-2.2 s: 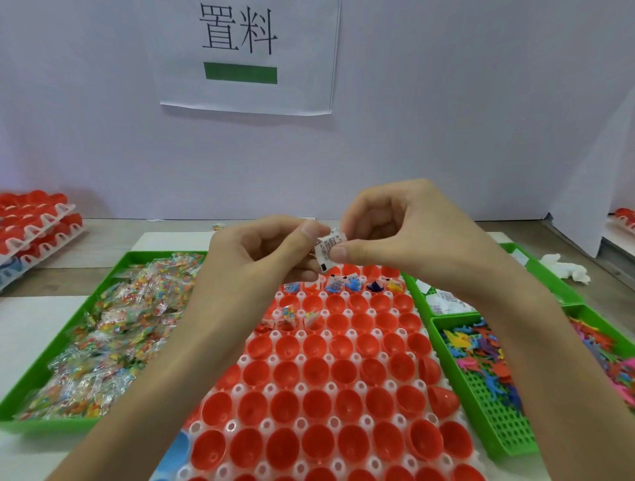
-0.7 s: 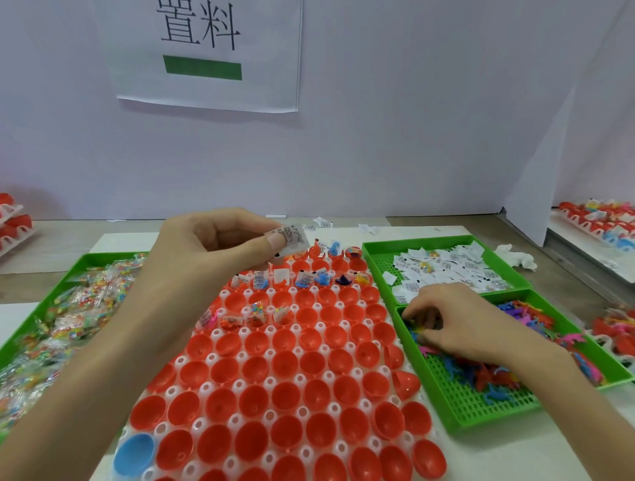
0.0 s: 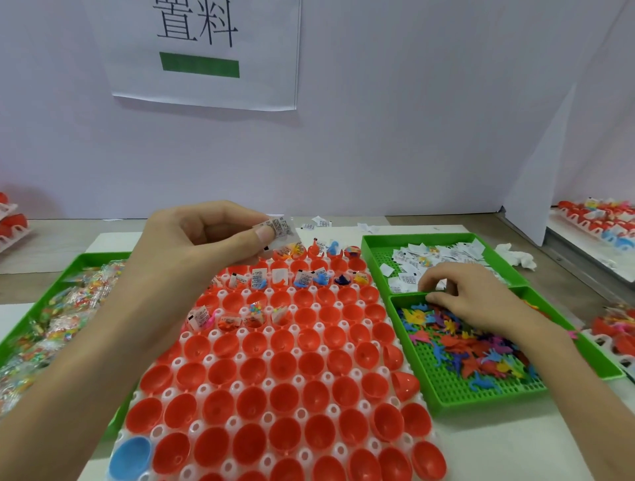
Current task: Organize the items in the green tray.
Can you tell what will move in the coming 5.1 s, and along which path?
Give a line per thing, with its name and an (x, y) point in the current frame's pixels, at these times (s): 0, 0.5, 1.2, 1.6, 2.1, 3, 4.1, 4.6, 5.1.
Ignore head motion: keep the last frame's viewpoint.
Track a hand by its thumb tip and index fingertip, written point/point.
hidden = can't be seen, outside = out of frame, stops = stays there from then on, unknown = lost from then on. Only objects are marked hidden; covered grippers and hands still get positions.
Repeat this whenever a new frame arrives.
green tray of colorful toys: (481, 347) (470, 323) (459, 317) stops
small packet with white printed label: (281, 232) (291, 242) (287, 240) (286, 234) (295, 240) (305, 257) (304, 245) (301, 226) (290, 229)
yellow toy dinosaur: hidden hidden hidden hidden hidden (423, 253) (317, 251) (301, 235) (296, 232)
left hand: (286, 246)/(276, 226) (282, 245)/(285, 236) (289, 255)/(281, 236) (285, 235)/(277, 224) (286, 246)/(290, 238) (299, 259)/(304, 253) (304, 254)/(298, 246) (306, 250)/(307, 235) (302, 246)/(301, 227)
right hand: (426, 297)/(421, 296) (415, 270)/(410, 264) (406, 280)/(405, 281) (453, 289)/(484, 299) (422, 275)/(426, 269) (427, 252)/(413, 249) (334, 249)/(320, 223) (310, 232)/(301, 205) (305, 231)/(297, 210)

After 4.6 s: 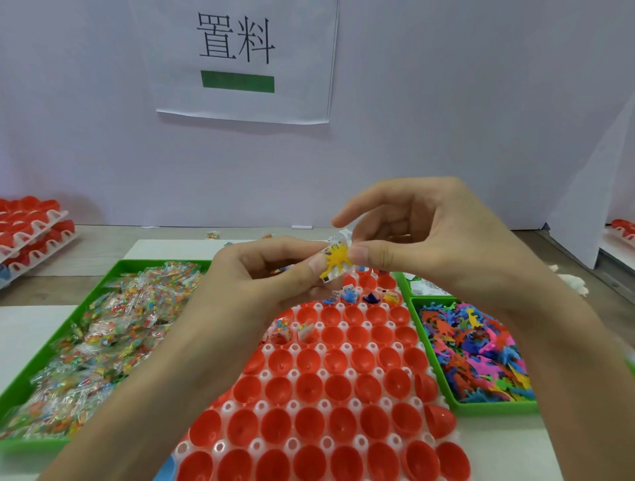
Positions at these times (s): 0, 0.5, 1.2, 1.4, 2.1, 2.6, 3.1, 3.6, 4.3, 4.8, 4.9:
small packet with white printed label: (337, 248) (325, 250) (324, 250) (325, 268) (335, 333) (331, 336) hidden hidden (333, 334) stops
yellow toy dinosaur: (336, 258) (331, 253) (322, 256) (323, 269) (331, 329) (328, 336) hidden hidden (332, 339) stops
left hand: (342, 275)/(342, 256) (338, 270)/(336, 249) (322, 266)/(322, 253) (322, 283)/(319, 269) (302, 257)/(309, 250) (292, 254)/(302, 249) (291, 255)/(300, 249) (286, 249)/(295, 244) (176, 314)/(173, 300) (159, 284)/(153, 292) (148, 285)/(143, 289)
right hand: (345, 254)/(337, 225) (340, 252)/(332, 229) (330, 260)/(331, 250) (328, 275)/(331, 268) (331, 327)/(333, 327) (333, 329)/(331, 333) (330, 330)/(329, 334) (324, 333)/(331, 331) (426, 222)/(428, 237) (441, 282)/(436, 277) (443, 291)/(438, 284)

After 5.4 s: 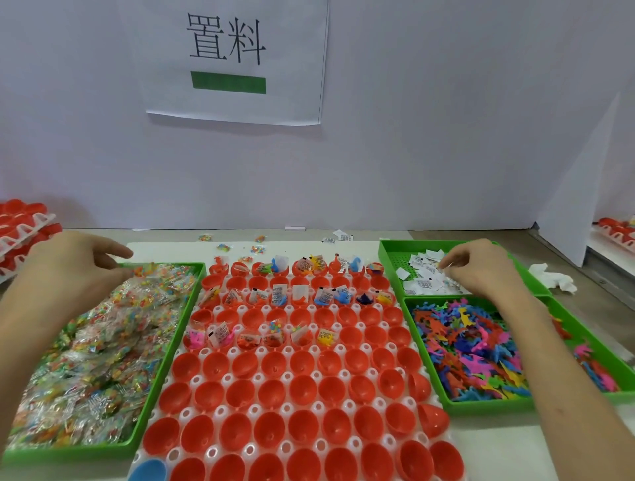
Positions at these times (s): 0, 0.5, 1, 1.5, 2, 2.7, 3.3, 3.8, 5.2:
clear candy packet: (134, 268) (147, 262) (192, 237) (339, 184) (395, 151) (378, 166) (380, 177) hidden hidden
white printed sachet: hidden (427, 283) (423, 252) (385, 197) (388, 175) (364, 188) (365, 187) (397, 230) (365, 210)
blue toy dinosaur: hidden hidden hidden hidden hidden hidden hidden (434, 241) (360, 205)
purple toy dinosaur: hidden hidden hidden hidden hidden hidden hidden (415, 286) (390, 311)
left hand: (127, 275)/(130, 261) (135, 264)/(146, 263) (182, 237)/(196, 240) (332, 185)/(341, 169) (432, 149)/(418, 120) (377, 160)/(385, 147) (367, 179)/(387, 167) (420, 221)/(406, 208) (376, 213)/(371, 194)
right hand: (450, 269)/(436, 267) (417, 288)/(418, 284) (416, 251)/(416, 249) (413, 176)/(417, 158) (425, 131)/(433, 112) (431, 211)/(422, 222) (446, 324)/(433, 319) (442, 229)/(442, 216) (378, 198)/(371, 187)

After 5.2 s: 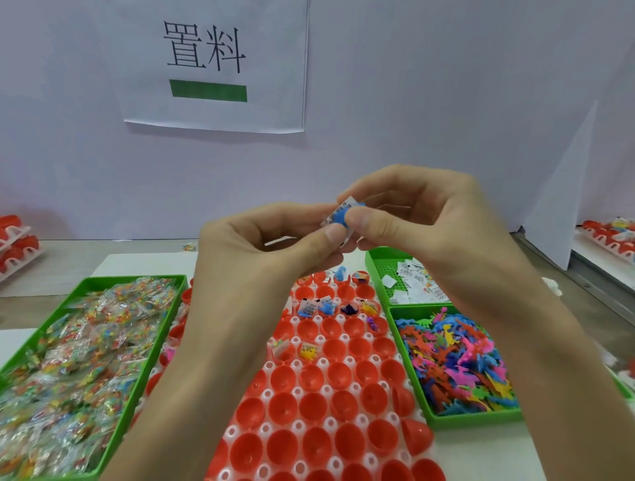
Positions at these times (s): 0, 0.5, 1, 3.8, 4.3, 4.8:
white printed sachet: (345, 220) (343, 304) (331, 349) stops
blue toy dinosaur: (340, 215) (342, 302) (328, 348) stops
clear candy packet: hidden hidden hidden (122, 255) (228, 239) (328, 258)
white printed sachet: hidden hidden hidden hidden (418, 289) (379, 230)
left hand: (345, 230)/(342, 210) (328, 263)/(321, 248) (304, 216)/(300, 185) (150, 265)/(147, 251) (238, 242)/(244, 227) (323, 256)/(324, 237)
right hand: (349, 214)/(343, 201) (344, 301)/(341, 295) (328, 348)/(324, 344) (420, 291)/(415, 291) (423, 297)/(410, 285) (379, 230)/(373, 197)

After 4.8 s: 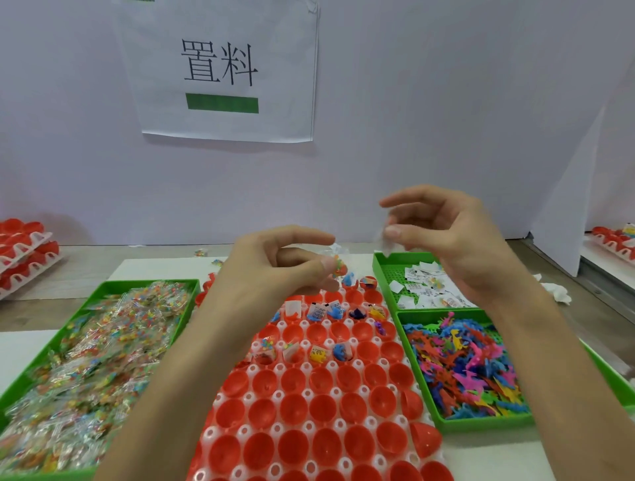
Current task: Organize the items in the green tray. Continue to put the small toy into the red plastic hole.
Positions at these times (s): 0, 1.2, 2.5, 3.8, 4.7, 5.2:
purple toy dinosaur: (380, 327) (380, 327) (345, 242) (324, 214) hidden hidden
clear candy packet: (337, 263) (325, 250) hidden hidden hidden hidden
white printed sachet: (387, 236) (326, 252) (335, 258) (309, 217) (364, 352) (365, 359)
left hand: (333, 261)/(334, 242) (325, 250)/(325, 234) (339, 253)/(334, 238) (318, 223)/(317, 217) (328, 238)/(319, 219) (320, 232)/(309, 212)
right hand: (387, 236)/(381, 205) (369, 320)/(372, 315) (352, 238)/(349, 253) (321, 219)/(321, 208) (370, 339)/(368, 339) (365, 354)/(369, 350)

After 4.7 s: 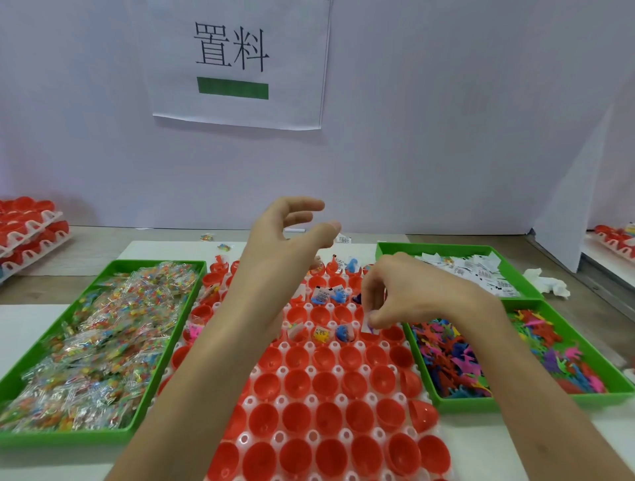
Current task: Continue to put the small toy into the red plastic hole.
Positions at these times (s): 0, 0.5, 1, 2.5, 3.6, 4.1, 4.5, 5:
clear candy packet: hidden hidden hidden hidden (334, 246) (344, 228) (348, 231) (354, 225)
white printed sachet: hidden hidden hidden (448, 281) (375, 211) (352, 227) (353, 227) (360, 220)
left hand: (337, 219)/(329, 201) (329, 213)/(318, 194) (309, 207)/(304, 192) (141, 308)/(149, 284) (328, 224)/(344, 211) (349, 211)/(349, 203) (369, 227)/(348, 201) (360, 216)/(369, 218)
right hand: (372, 321)/(371, 321) (367, 336)/(371, 332) (363, 332)/(369, 325) (446, 284)/(443, 278) (385, 206)/(383, 187) (355, 220)/(355, 200) (357, 222)/(357, 213) (373, 211)/(368, 219)

